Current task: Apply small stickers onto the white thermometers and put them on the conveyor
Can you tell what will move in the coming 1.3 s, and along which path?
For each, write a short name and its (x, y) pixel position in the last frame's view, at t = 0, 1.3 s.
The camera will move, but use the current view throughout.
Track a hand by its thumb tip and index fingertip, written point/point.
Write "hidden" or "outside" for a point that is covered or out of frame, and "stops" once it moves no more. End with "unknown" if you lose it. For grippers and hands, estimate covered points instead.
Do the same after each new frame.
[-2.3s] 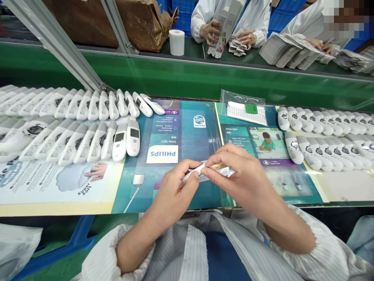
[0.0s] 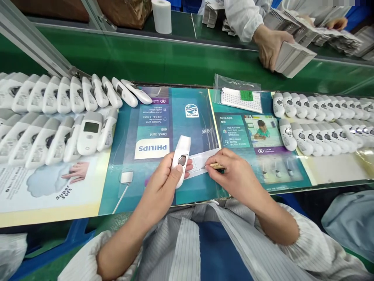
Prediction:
white thermometer: (181, 160) (186, 179)
left hand: (185, 161)/(185, 156) (191, 179)/(200, 169)
right hand: (209, 166)/(206, 168) (199, 168)/(200, 169)

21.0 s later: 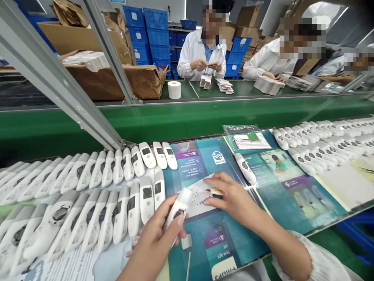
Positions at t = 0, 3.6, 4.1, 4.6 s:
white thermometer: (245, 169) (213, 110) (212, 116) (226, 121)
white thermometer: (178, 212) hidden hidden (177, 194)
tweezers with yellowish grip: (214, 191) (209, 118) (212, 122) (225, 150)
right hand: (206, 200)/(202, 183) (205, 121)/(209, 120) (209, 123)/(212, 121) (225, 147)/(218, 149)

